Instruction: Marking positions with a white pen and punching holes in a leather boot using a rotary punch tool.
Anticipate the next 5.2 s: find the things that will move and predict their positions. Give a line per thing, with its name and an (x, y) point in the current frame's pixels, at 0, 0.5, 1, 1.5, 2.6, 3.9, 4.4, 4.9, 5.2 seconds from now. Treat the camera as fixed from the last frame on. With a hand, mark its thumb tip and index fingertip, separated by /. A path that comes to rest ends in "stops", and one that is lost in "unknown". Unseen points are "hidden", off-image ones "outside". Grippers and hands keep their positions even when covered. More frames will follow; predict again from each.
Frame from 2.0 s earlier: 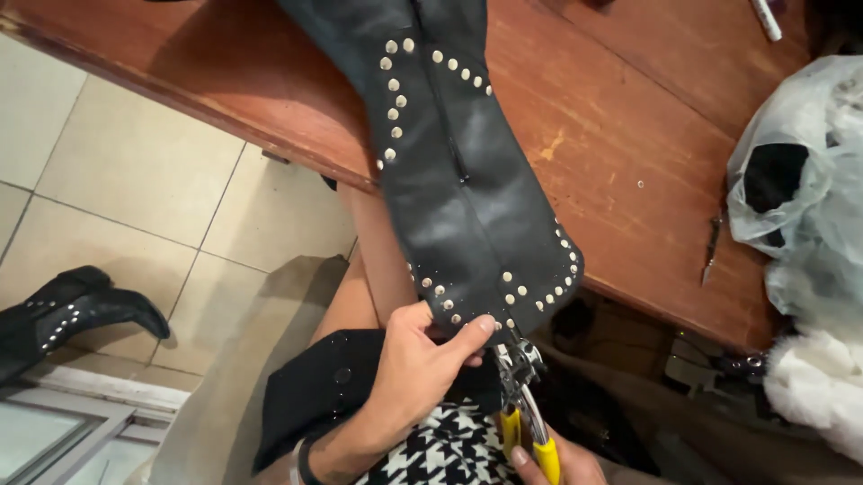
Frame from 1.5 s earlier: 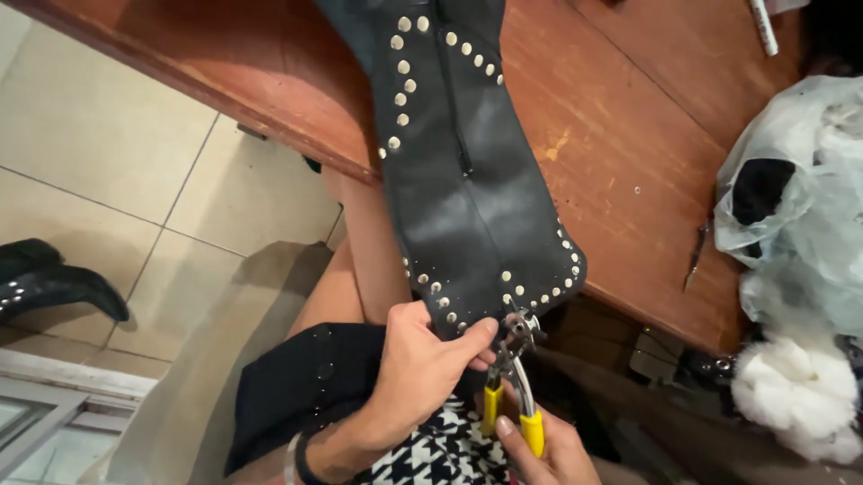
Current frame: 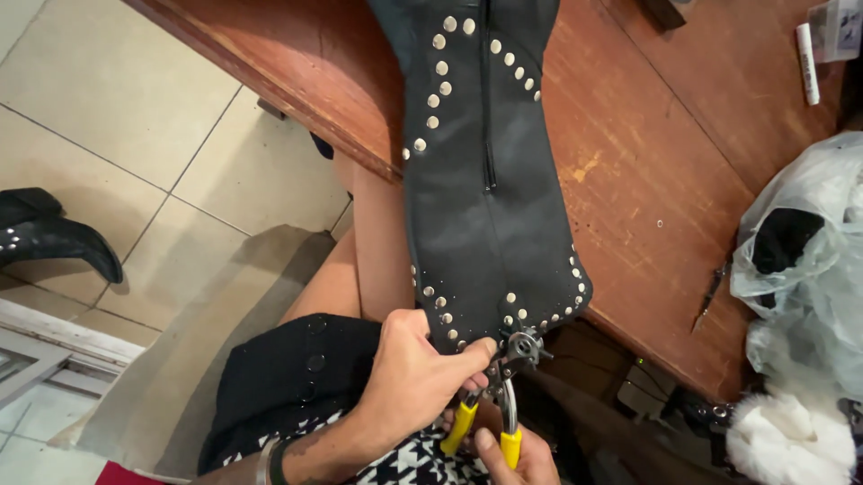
black studded leather boot: (483, 121) (489, 126) (500, 120) (512, 134) (501, 133) (522, 135) (517, 142) (515, 137) (509, 131)
yellow-handled rotary punch pliers: (502, 391) (504, 389) (505, 378) (504, 404) (493, 395) (485, 408) (489, 401) (487, 397) (484, 393)
left hand: (490, 344)/(490, 353) (495, 346)/(495, 351) (479, 335)/(481, 338) (492, 343)/(490, 350) (492, 342)/(490, 348) (486, 328)/(478, 348) (486, 343)/(477, 360) stops
right hand: (484, 434)/(470, 400) (483, 432)/(477, 394) (477, 411)/(474, 396) (477, 456)/(478, 412) (474, 434)/(452, 412) (469, 450)/(462, 408) (473, 447)/(461, 415) (469, 440)/(459, 407) (469, 436)/(455, 403)

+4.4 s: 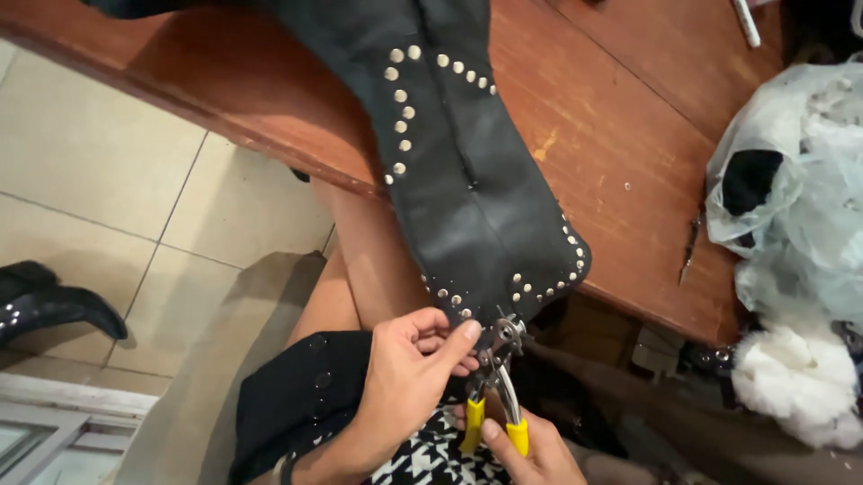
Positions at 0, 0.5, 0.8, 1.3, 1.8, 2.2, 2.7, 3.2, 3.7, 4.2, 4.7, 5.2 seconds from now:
black studded leather boot: (445, 128) (443, 124) (433, 120) (434, 131) (431, 134) (442, 131) (519, 124) stops
yellow-handled rotary punch pliers: (496, 380) (493, 376) (490, 373) (493, 378) (494, 378) (496, 375) (511, 401) (682, 392) (647, 356) (536, 297) (516, 295) (523, 318)
left hand: (471, 326)/(467, 344) (471, 325)/(463, 345) (471, 324)/(462, 340) (473, 331)/(471, 339) (473, 331)/(476, 341) (477, 332)/(479, 343) (421, 271)/(416, 249) (476, 261)/(516, 234) (358, 286)/(378, 224) (474, 301)/(488, 229) (513, 313)/(521, 273) (520, 279)/(523, 248)
right hand: (488, 426)/(472, 398) (483, 420)/(468, 391) (481, 417)/(464, 389) (483, 417)/(469, 393) (484, 416)/(474, 398) (462, 420)/(470, 409) (510, 475)/(482, 406) (632, 407)/(656, 368) (599, 376)/(581, 357) (550, 348)/(518, 339) (537, 348)/(503, 348) (536, 359)/(513, 381)

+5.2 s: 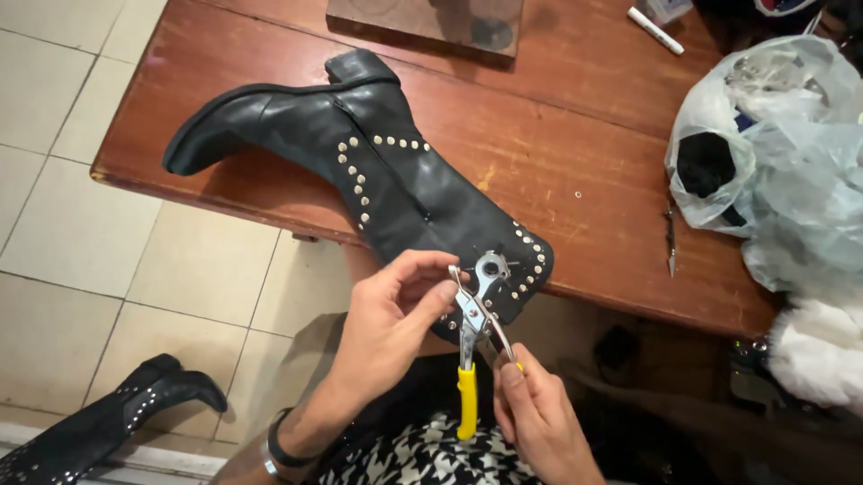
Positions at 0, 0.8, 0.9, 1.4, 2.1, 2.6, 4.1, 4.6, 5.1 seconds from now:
black studded leather boot: (388, 178) (388, 178) (388, 178) (411, 158) (385, 120) (373, 118) (379, 151) (411, 171) (400, 160)
yellow-handled rotary punch pliers: (479, 323) (529, 401) (528, 407) (572, 397) (530, 335) (520, 328) (506, 369) (532, 303) (513, 292)
left hand: (451, 286)/(456, 262) (517, 353)/(525, 344) (495, 359)/(517, 303) (404, 229)/(419, 137) (465, 241)/(474, 193) (468, 249)/(473, 217) (397, 263)/(399, 244) (516, 164)/(566, 164) (515, 188)/(553, 197)
right hand: (508, 363)/(498, 389) (511, 463)/(494, 414) (511, 473)/(484, 443) (560, 457)/(541, 426) (528, 394)/(513, 382) (517, 388)/(505, 375) (500, 419)/(490, 392) (515, 352)/(514, 340) (507, 337)/(507, 321)

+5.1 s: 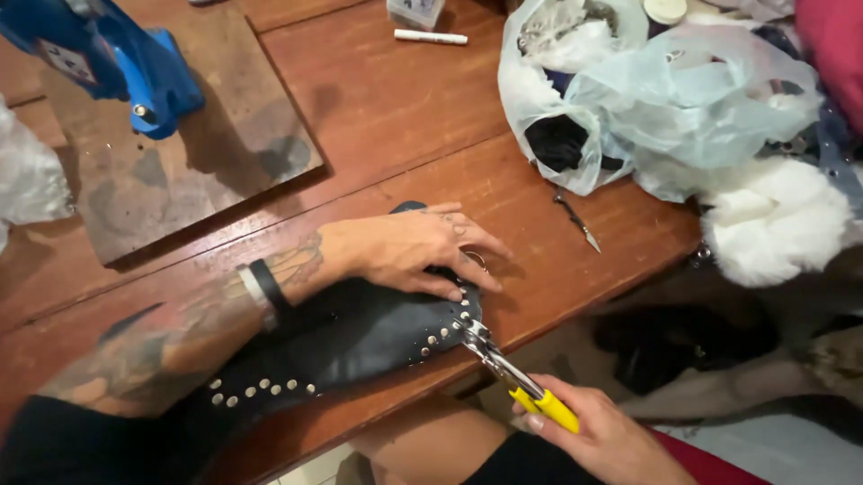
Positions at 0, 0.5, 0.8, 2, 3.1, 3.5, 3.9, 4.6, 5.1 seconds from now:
black studded leather boot: (317, 344) (313, 332) (325, 304) (340, 360) (364, 370) (363, 372) (365, 368) stops
yellow-handled rotary punch pliers: (506, 366) (533, 360) (572, 353) (582, 341) (573, 328) (567, 336) (573, 335) (570, 335) (579, 339)
left hand: (452, 305)/(495, 294) (438, 259)/(447, 228) (455, 207)/(444, 192) (479, 253)/(484, 230) (494, 283)/(506, 250) (495, 282)/(508, 251) (491, 284)/(506, 251) (494, 276)/(507, 246) (494, 278)/(505, 253)
right hand: (530, 427)/(518, 399) (551, 411)/(537, 376) (589, 399)/(578, 347) (596, 381)/(583, 335) (594, 375)/(579, 359) (579, 383)/(563, 373) (583, 384)/(571, 371) (582, 383)/(564, 367) (586, 385)/(576, 356)

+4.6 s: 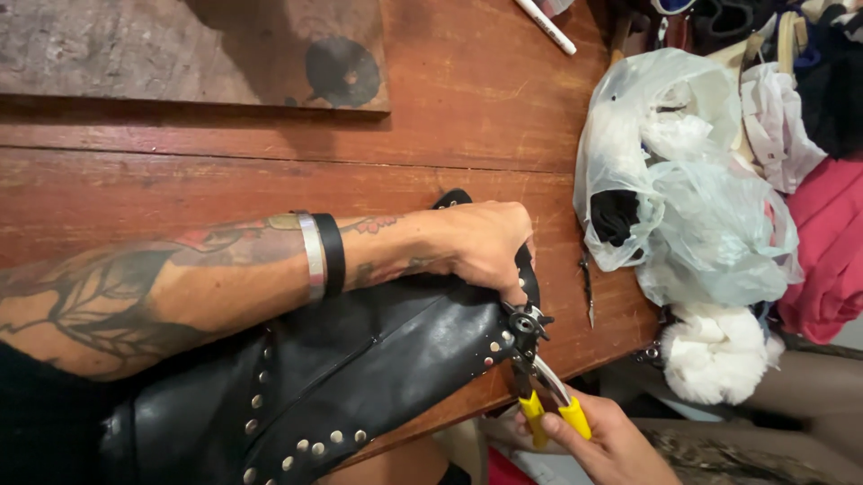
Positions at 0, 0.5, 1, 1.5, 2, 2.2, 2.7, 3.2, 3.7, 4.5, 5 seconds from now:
black studded leather boot: (318, 377) (323, 375) (327, 375) (325, 376) (326, 377) (323, 373) (329, 375) (330, 377) (331, 377) (339, 378) (352, 387)
yellow-handled rotary punch pliers: (538, 370) (540, 373) (543, 372) (541, 373) (537, 375) (533, 369) (546, 381) (543, 384) (543, 383) (554, 386) (570, 373)
left hand: (512, 306)/(521, 274) (513, 309)/(518, 281) (517, 320)/(518, 284) (512, 312)/(515, 283) (508, 307)/(517, 277) (512, 309)/(515, 276) (524, 323)/(526, 285) (522, 324)/(526, 282) (522, 326)/(526, 286) (531, 329)/(536, 289) (535, 337)/(540, 297)
right hand: (545, 421)/(524, 400) (543, 421)/(531, 388) (546, 422)/(538, 390) (544, 422)/(533, 391) (528, 426)/(522, 404) (520, 424)/(524, 406) (561, 422)/(553, 392) (552, 433)/(537, 423) (552, 431)/(541, 410) (567, 439)/(561, 430) (593, 403)/(590, 387)

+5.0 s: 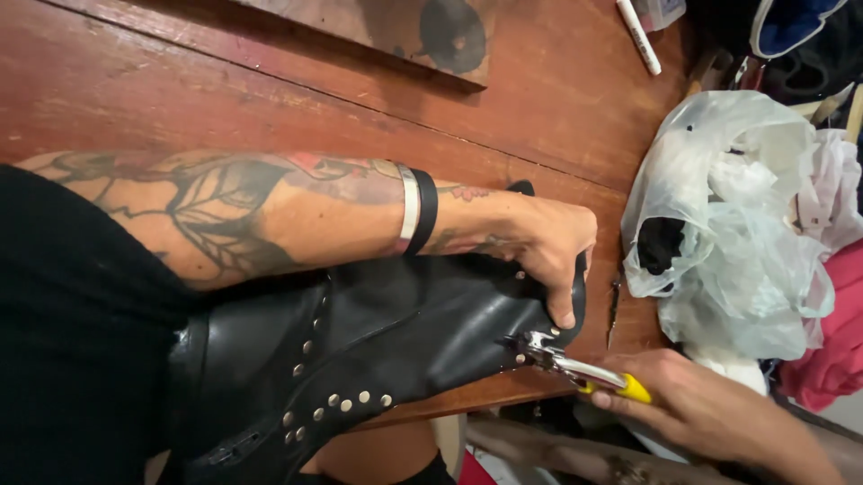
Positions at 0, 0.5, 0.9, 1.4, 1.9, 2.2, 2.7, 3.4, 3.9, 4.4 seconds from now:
black studded leather boot: (360, 344) (364, 347) (366, 344) (369, 338) (376, 340) (375, 319) (396, 326) (358, 289) (209, 312) (210, 341)
yellow-handled rotary punch pliers: (577, 370) (576, 363) (577, 368) (571, 373) (595, 357) (585, 334) (566, 303) (507, 372) outside outside
left hand: (559, 327)/(566, 290) (561, 326)/(567, 290) (563, 328)/(571, 293) (572, 323)/(575, 291) (583, 321)/(585, 298) (585, 308)/(576, 286) outside outside outside outside
right hand: (598, 403)/(592, 387) (605, 401)/(613, 390) (596, 412)/(593, 383) (582, 423)/(575, 390) (619, 384)/(599, 353) (620, 364)/(626, 348) (585, 349)/(592, 336) (515, 451)/(492, 407) outside outside

